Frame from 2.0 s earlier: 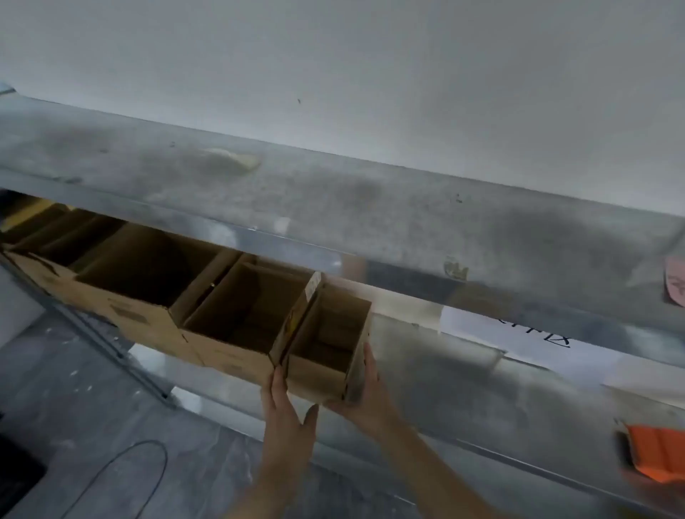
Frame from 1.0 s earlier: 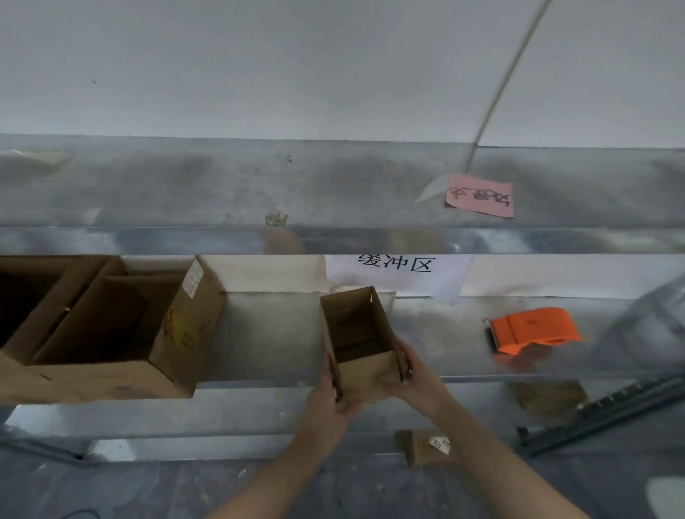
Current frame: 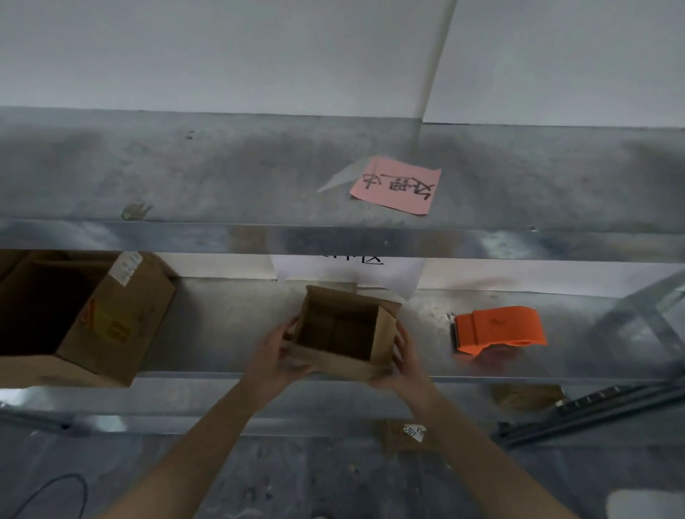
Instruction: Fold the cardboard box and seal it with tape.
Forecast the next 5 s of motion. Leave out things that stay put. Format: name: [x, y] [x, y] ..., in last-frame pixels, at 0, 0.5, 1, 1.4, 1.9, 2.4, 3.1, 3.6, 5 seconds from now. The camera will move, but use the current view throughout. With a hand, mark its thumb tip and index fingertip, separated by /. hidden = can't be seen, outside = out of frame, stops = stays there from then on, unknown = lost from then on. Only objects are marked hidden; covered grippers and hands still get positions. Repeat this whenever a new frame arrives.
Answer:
small cardboard box: [342, 334] [347, 341] [356, 342] [365, 340] [379, 335] [377, 339] [373, 341] [365, 342] [365, 342]
orange tape dispenser: [498, 330] [498, 330] [498, 330] [498, 330] [484, 330] [484, 334] [502, 308] [397, 292] [406, 325]
left hand: [320, 369]/[301, 320] [324, 353]/[313, 325] [336, 354]/[327, 315] [352, 364]/[340, 319] [364, 357]/[363, 324] [355, 362]/[358, 326] [355, 361]/[353, 325] [312, 292]/[354, 316] [326, 310]/[316, 316]
right hand: [368, 391]/[389, 323] [373, 360]/[377, 339] [389, 348]/[411, 313] [405, 364]/[420, 323] [502, 355]/[501, 304] [499, 354]/[509, 312] [520, 345]/[534, 283] [415, 333]/[416, 261] [422, 355]/[422, 290]

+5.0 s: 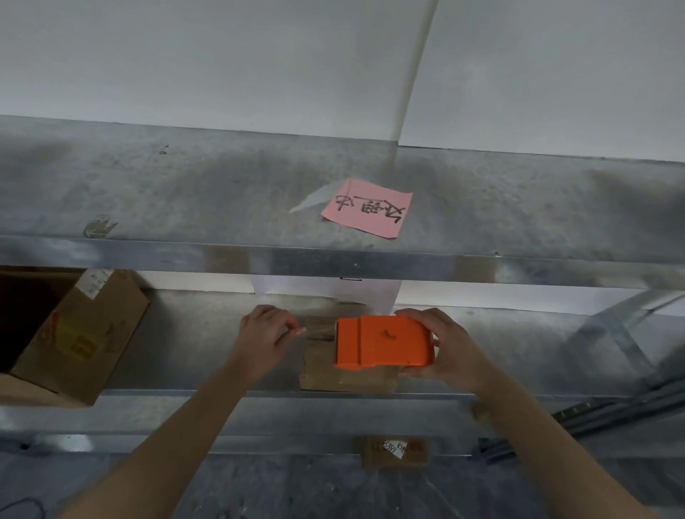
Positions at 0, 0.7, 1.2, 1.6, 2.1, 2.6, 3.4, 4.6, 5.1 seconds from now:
small cardboard box: [332, 358] [332, 358] [332, 358] [347, 356] [352, 358] [354, 357] stops
orange tape dispenser: [383, 342] [400, 344] [401, 340] [406, 345] [468, 352] [455, 358] [433, 351] [452, 353] [430, 352]
left hand: [302, 327]/[293, 332] [296, 336]/[290, 343] [283, 349]/[286, 332] [335, 365]/[320, 321] [330, 364]/[317, 322] [332, 365]/[318, 319] [333, 363]/[321, 320] [324, 362]/[328, 330] [331, 368]/[330, 332]
right hand: [396, 376]/[397, 309] [410, 372]/[410, 314] [409, 367]/[408, 313] [420, 376]/[419, 318] [482, 385]/[474, 328] [469, 388]/[459, 332] [449, 379]/[432, 326] [466, 375]/[448, 325] [448, 369]/[426, 324]

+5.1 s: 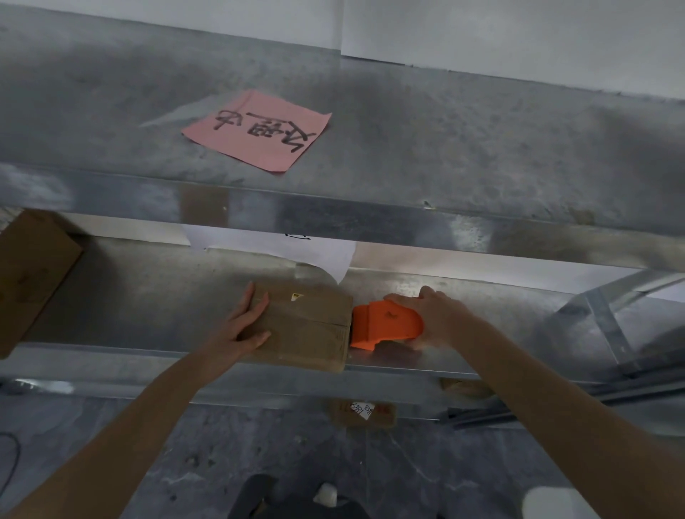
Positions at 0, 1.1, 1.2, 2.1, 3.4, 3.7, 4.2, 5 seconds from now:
small cardboard box: [299, 326] [280, 318] [277, 319] [304, 319] [292, 331] stops
orange tape dispenser: [386, 324] [395, 315] [395, 315] [401, 333] [310, 378] [325, 393] [387, 364] [390, 350]
left hand: [270, 335]/[273, 296] [242, 362]/[248, 287] [247, 367]/[245, 304] [286, 363]/[287, 303] [267, 378]/[276, 375] [248, 377]/[252, 382] [233, 349]/[238, 357] [270, 338]/[264, 334]
right hand: [404, 344]/[386, 293] [309, 346]/[329, 300] [328, 334]/[336, 296] [403, 359]/[419, 309] [328, 431]/[342, 339] [341, 456]/[360, 361] [398, 412]/[411, 335] [398, 389]/[407, 328]

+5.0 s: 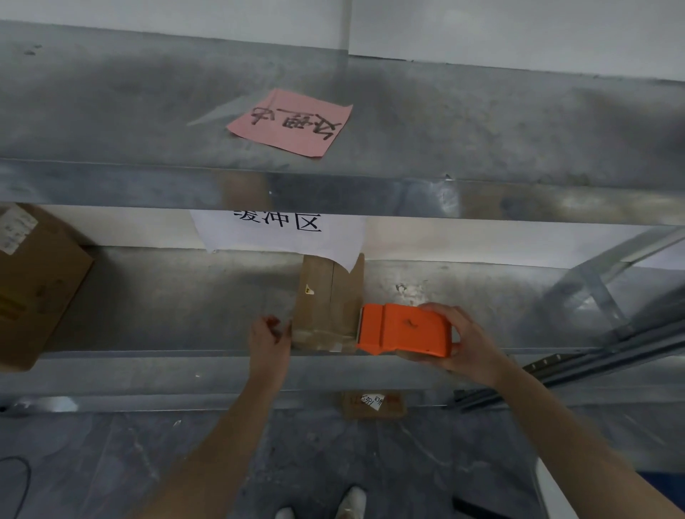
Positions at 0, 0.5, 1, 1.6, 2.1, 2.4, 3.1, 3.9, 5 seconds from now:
small cardboard box: [327, 305] [335, 301] [338, 303] [332, 303] [330, 302] [330, 303] [327, 303] [326, 301] [306, 314]
orange tape dispenser: [405, 330] [412, 339] [414, 333] [404, 314] stops
left hand: [288, 330]/[281, 326] [317, 347]/[314, 302] [323, 352]/[315, 302] [314, 337]/[313, 306] [314, 346]/[289, 300] [317, 357]/[298, 316] [289, 342]/[311, 308] [301, 335]/[314, 312] [254, 315]/[266, 260]
right hand: [416, 364]/[420, 306] [434, 375]/[432, 316] [433, 359]/[419, 313] [410, 336]/[403, 296] [380, 354]/[379, 322] [356, 346]/[364, 318] [365, 343]/[347, 320] [346, 342]/[359, 333] [321, 353]/[340, 315]

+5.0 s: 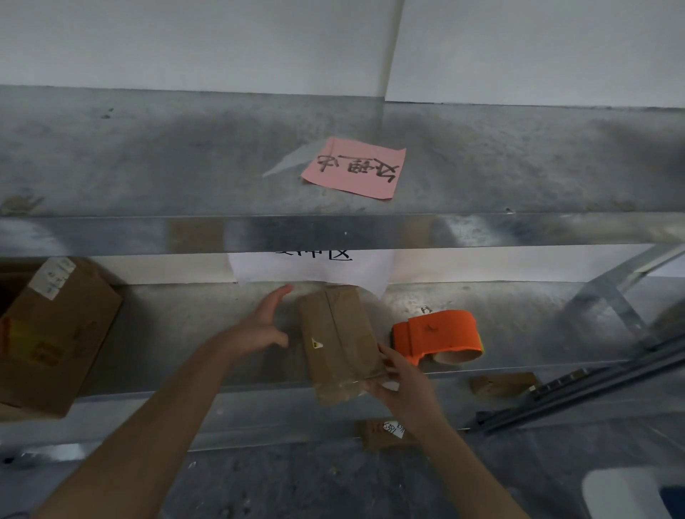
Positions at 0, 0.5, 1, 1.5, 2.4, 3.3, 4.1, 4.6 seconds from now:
small cardboard box: [340, 342] [311, 347] [334, 349] [317, 337] [362, 335] [361, 336] [354, 341] [354, 341]
orange tape dispenser: [438, 336] [438, 336] [438, 336] [438, 336] [442, 348] [478, 377] [389, 384] [374, 386]
left hand: [289, 346]/[297, 291] [290, 372]/[260, 334] [277, 334]/[261, 313] [307, 374]/[280, 339] [352, 377]/[326, 320] [350, 375]/[322, 320] [311, 355]/[344, 379] [324, 399]/[321, 392]
right hand: [361, 382]/[374, 341] [359, 355]/[383, 347] [352, 375]/[402, 356] [355, 377]/[370, 343] [455, 373]/[448, 327] [495, 403]/[481, 358] [407, 429]/[408, 370] [391, 438]/[392, 371]

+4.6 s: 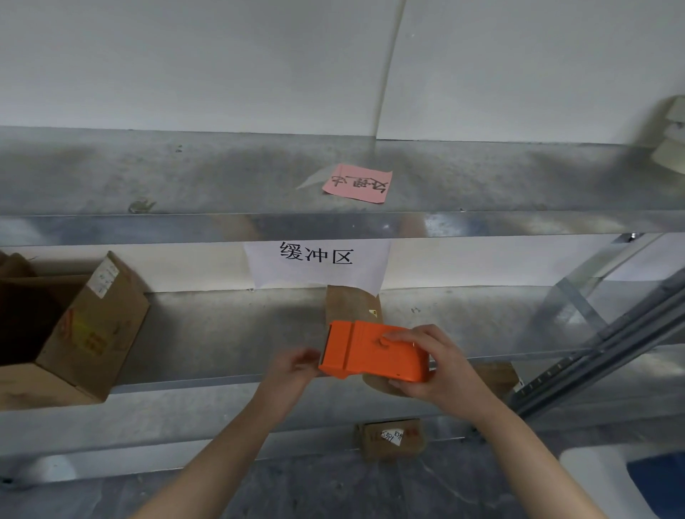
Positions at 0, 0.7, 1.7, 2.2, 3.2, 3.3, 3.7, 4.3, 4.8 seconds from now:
small cardboard box: [352, 308] [352, 308] [383, 307] [388, 306] [392, 297] [391, 297] [383, 306] [378, 307] [369, 305]
orange tape dispenser: [375, 352] [442, 338] [443, 344] [458, 335] [427, 332] [426, 333] [423, 332] [427, 329] [433, 327]
left hand: [335, 367]/[332, 363] [312, 352]/[310, 358] [365, 366]/[359, 326] [367, 357]/[362, 321] [376, 341]/[363, 319] [376, 341]/[364, 319] [366, 346]/[361, 321] [359, 342]/[354, 322] [359, 348]/[354, 320]
right hand: [389, 385]/[388, 335] [455, 364]/[442, 325] [456, 366]/[445, 330] [477, 356]/[459, 320] [434, 350]/[421, 325] [433, 351]/[419, 325] [429, 347]/[417, 323] [432, 347]/[423, 318] [377, 342]/[383, 318]

